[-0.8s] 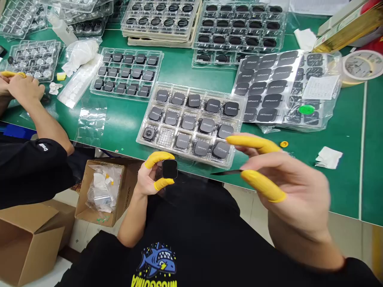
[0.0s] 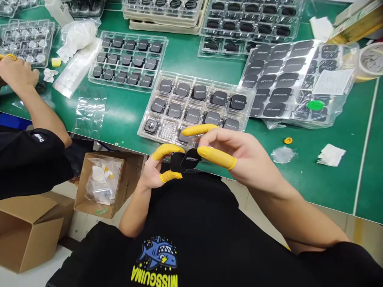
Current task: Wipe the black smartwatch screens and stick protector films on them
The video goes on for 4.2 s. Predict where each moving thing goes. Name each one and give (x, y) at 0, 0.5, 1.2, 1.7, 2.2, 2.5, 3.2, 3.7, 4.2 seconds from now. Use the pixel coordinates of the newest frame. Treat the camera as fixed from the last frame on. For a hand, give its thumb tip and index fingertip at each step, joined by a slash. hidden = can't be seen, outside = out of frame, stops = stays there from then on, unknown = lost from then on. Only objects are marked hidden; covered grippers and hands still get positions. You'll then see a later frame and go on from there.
black protector film with white logo: (191, 159) (182, 158) (180, 157) (180, 157) (179, 157) (179, 157) (178, 158) stops
left hand: (181, 181)/(177, 150) (181, 179)/(177, 148) (181, 178)/(177, 147) (180, 177)/(177, 147) (181, 177)/(176, 147) (180, 178)/(176, 147) (179, 177)/(174, 147) (179, 176)/(174, 147) (177, 173)/(171, 146)
right hand: (195, 149)/(199, 154) (181, 153)/(188, 155) (179, 150)/(186, 154) (179, 151)/(187, 153) (179, 151)/(187, 154) (180, 150)/(185, 153) (183, 152)/(183, 153) (183, 151)/(182, 154) (191, 159)/(190, 147)

